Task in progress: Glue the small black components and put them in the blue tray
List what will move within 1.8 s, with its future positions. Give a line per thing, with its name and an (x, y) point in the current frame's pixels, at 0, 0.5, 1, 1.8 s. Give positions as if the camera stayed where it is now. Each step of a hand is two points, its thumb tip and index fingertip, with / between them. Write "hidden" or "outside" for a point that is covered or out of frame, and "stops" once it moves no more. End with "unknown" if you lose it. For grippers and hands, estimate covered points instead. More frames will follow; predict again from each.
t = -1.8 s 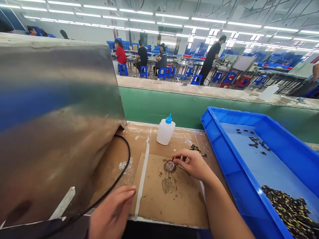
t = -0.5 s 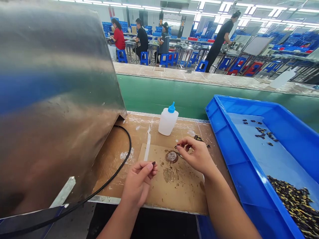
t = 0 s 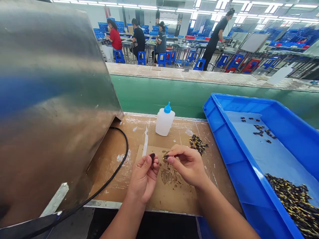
small black and yellow component: (166, 157) (156, 160) stops
right hand: (169, 158)/(169, 157) (160, 165)/(156, 163) (160, 163)/(157, 162) (161, 162)/(157, 161)

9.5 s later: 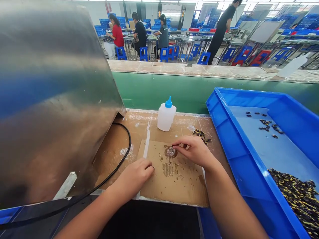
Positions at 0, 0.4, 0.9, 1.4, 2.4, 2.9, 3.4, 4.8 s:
small black and yellow component: (172, 147) (171, 148) (171, 148) (174, 144) (171, 144) (169, 145) (169, 144) (164, 141)
small black shell piece: hidden hidden hidden (160, 158) (163, 139) stops
left hand: (150, 172)/(150, 173) (149, 173)/(150, 174) (150, 171)/(152, 172) (157, 158)/(159, 160) (165, 138)/(163, 136) (162, 138)/(161, 134) (161, 141)/(161, 139) (162, 140)/(160, 140)
right hand: (174, 146)/(172, 146) (173, 147)/(171, 147) (174, 147)/(171, 148) (176, 143)/(175, 143) (171, 144)/(174, 144) (170, 145)/(172, 144) (171, 144)/(173, 144) (167, 146)/(164, 143)

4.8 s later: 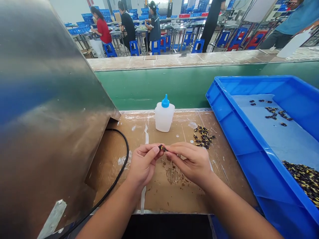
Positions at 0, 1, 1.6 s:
right hand: (169, 153)/(165, 151) (170, 152)/(165, 150) (170, 158)/(164, 161)

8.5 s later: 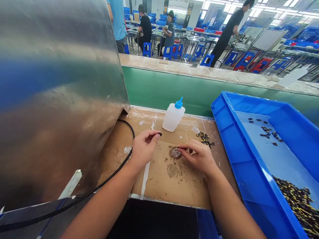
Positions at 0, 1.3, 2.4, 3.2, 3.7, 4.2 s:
small black and yellow component: (176, 149) (181, 143) (177, 146) (177, 146) (178, 142) (174, 145)
small black shell piece: (159, 134) (166, 139) (174, 144) (175, 144) (176, 141) (172, 143)
left hand: (160, 135)/(161, 133) (169, 139)/(161, 142) (175, 146)/(171, 144) (175, 147)/(171, 146) (174, 146)/(176, 144) (170, 147)/(174, 145)

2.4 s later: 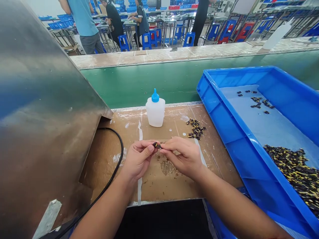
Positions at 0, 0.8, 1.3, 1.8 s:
left hand: (156, 147)/(153, 145) (158, 148)/(154, 147) (158, 146)/(160, 142) (155, 147)/(159, 144)
right hand: (161, 150)/(161, 150) (162, 149)/(161, 151) (165, 146)/(162, 145) (162, 150)/(159, 150)

